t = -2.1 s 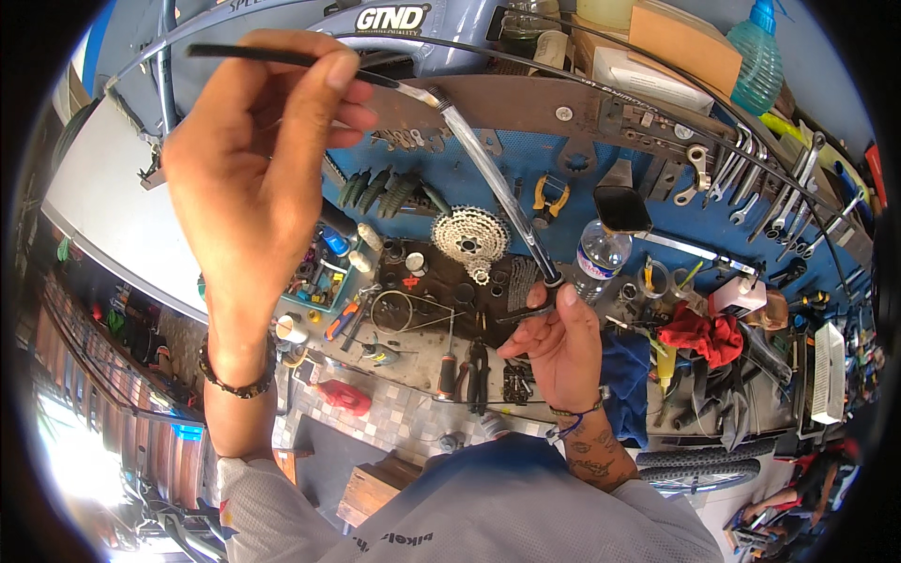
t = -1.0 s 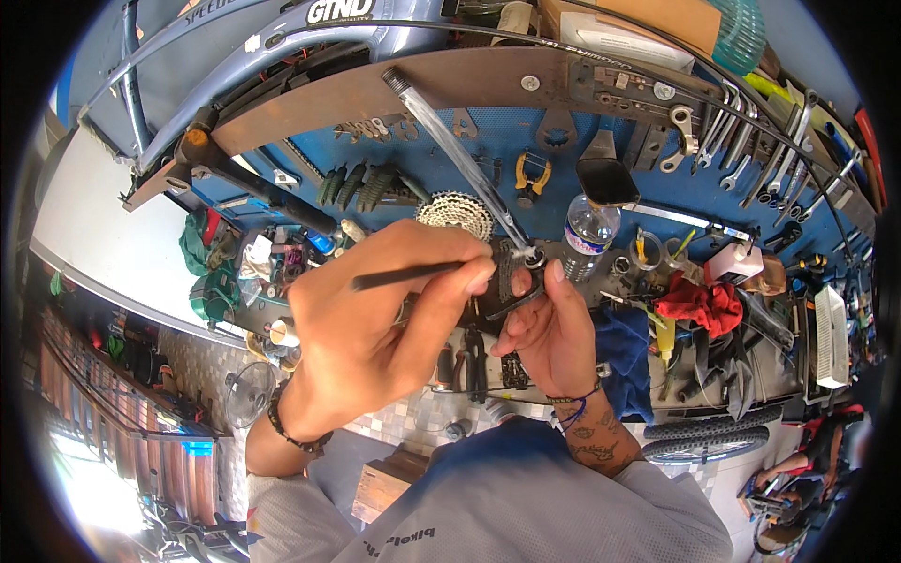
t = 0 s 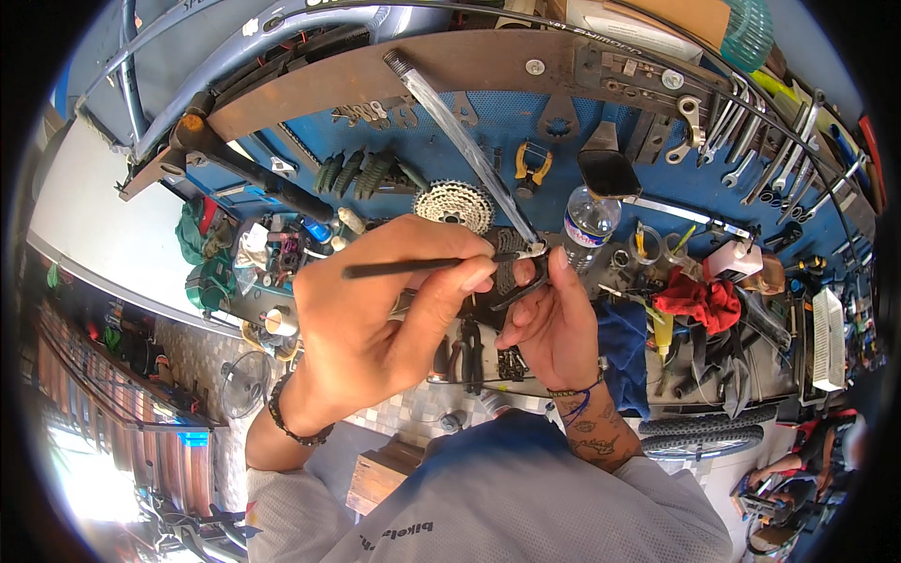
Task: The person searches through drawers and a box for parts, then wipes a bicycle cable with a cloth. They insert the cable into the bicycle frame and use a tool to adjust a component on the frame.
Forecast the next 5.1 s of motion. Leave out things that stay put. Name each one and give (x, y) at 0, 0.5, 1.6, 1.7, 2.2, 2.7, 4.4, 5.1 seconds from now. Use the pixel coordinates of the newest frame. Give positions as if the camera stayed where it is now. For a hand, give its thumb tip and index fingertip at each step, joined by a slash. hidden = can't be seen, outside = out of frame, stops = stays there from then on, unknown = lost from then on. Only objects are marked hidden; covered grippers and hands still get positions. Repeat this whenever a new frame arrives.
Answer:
thin black grease brush: (445, 262) (347, 171) (402, 245) (390, 209) (373, 283) (248, 119) (159, 397) (269, 388)
silver thru-axle with black lever: (472, 151) (474, 151) (468, 158) (467, 159) (467, 160) (475, 163) (335, 262) (393, 313)
left hand: (479, 269)/(475, 247) (381, 175)/(379, 153) (423, 246)/(422, 231) (394, 211)/(393, 201) (400, 249)/(390, 231) (273, 120)/(269, 99) (162, 399)/(170, 398) (260, 390)/(269, 384)
right hand: (569, 251)/(519, 274) (570, 252)/(519, 274) (534, 280)/(510, 272) (533, 279)/(507, 272) (535, 279)/(508, 271) (537, 282)/(512, 272) (399, 329)/(406, 318) (456, 354)/(459, 334)

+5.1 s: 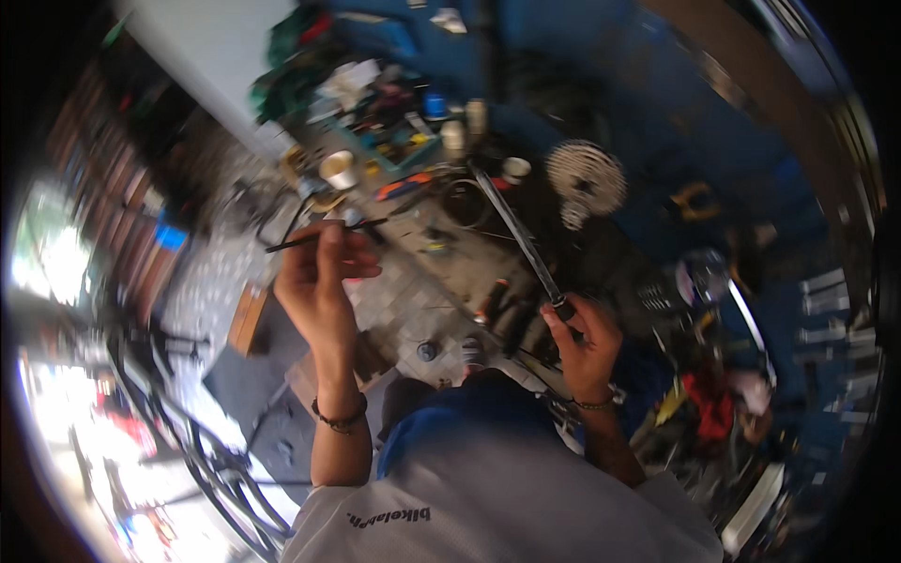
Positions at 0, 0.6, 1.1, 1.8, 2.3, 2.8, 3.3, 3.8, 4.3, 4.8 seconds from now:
thin black grease brush: (342, 229) (501, 153) (539, 85) (812, 200) (795, 269) (819, 222) (802, 269) hidden (849, 254) hidden
silver thru-axle with black lever: (521, 236) (646, 352) (693, 269) (747, 211) (745, 210) (749, 209) (747, 206) (748, 209) (754, 215) (758, 219)
left hand: (331, 227)/(343, 224) (526, 156)/(522, 152) (497, 57)/(508, 66) (816, 198)/(815, 174) (802, 279)/(797, 246) (822, 238)/(823, 211) (804, 286)/(804, 265) unknown
right hand: (555, 318)/(569, 302) (617, 410)/(631, 408) (660, 384)/(688, 375) (694, 324)/(725, 320) (688, 326)/(724, 321) (691, 326)/(725, 320) (691, 325)/(719, 315) (691, 324)/(722, 318) (691, 330)/(733, 328) (697, 332)/(736, 328)

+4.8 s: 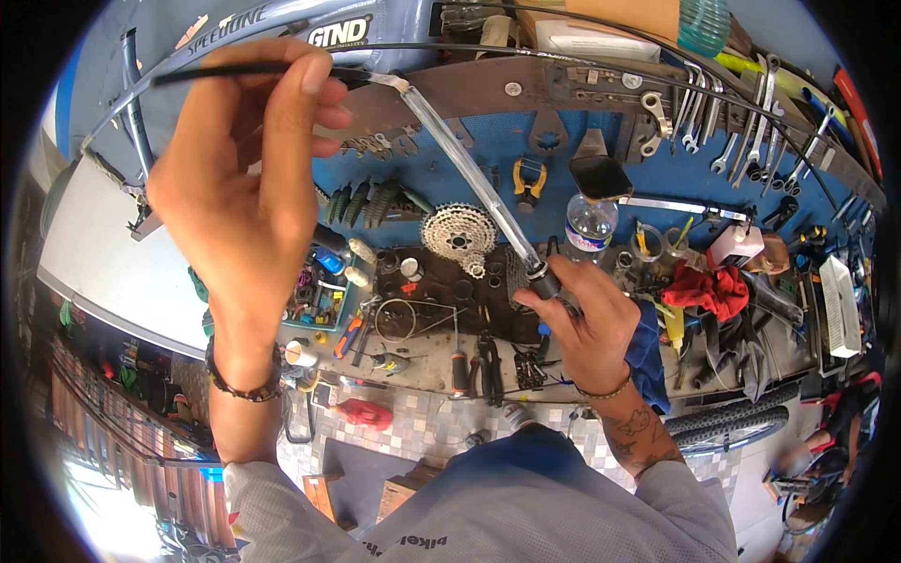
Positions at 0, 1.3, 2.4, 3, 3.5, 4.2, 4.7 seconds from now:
thin black grease brush: (279, 68) (422, 252) (414, 197) (375, 164) (301, 117) hidden hidden
silver thru-axle with black lever: (477, 180) (476, 180) (493, 160) (489, 155) (495, 152) (575, 310) (583, 362)
left hand: (315, 64)/(309, 52) (453, 263)/(444, 249) (450, 199)/(438, 180) (400, 164)/(393, 154) (311, 105)/(313, 96) (405, 266)/(403, 265) (484, 380)/(483, 365)
right hand: (520, 301)/(548, 264) (525, 303)/(544, 265) (594, 254)/(538, 283) (589, 255)/(538, 281) (594, 251)/(543, 272) (624, 358)/(612, 363) (592, 431)/(600, 412)

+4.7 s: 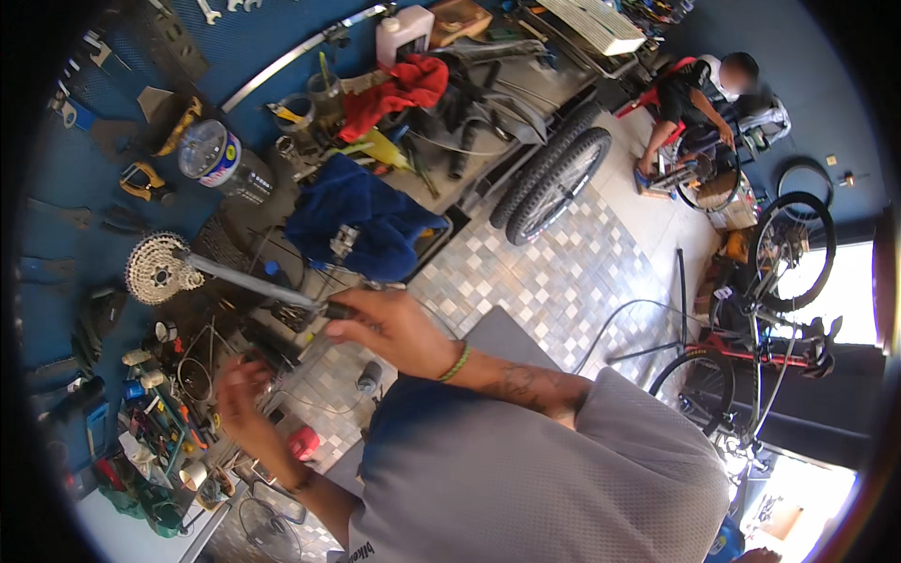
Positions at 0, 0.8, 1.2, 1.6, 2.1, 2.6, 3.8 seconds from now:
silver thru-axle with black lever: (258, 286) (390, 396) (371, 407) (474, 423) (560, 426) (612, 424) (637, 434)
bicycle wheel with knobby tire: (560, 187) (560, 187) (560, 187) (557, 185) (549, 209) (485, 288) (633, 395)
left hand: (236, 373)/(234, 357) (437, 403)/(437, 380) (429, 411)/(413, 400) (504, 405)/(499, 400) (574, 430)/(563, 437) (610, 430)/(599, 436) (623, 407)/(626, 425)
right hand: (333, 333)/(331, 304) (474, 411)/(453, 389) (563, 236)/(566, 222) (578, 173)/(568, 139) (573, 202)/(547, 190) (524, 242)/(488, 234) (609, 418)/(616, 434)

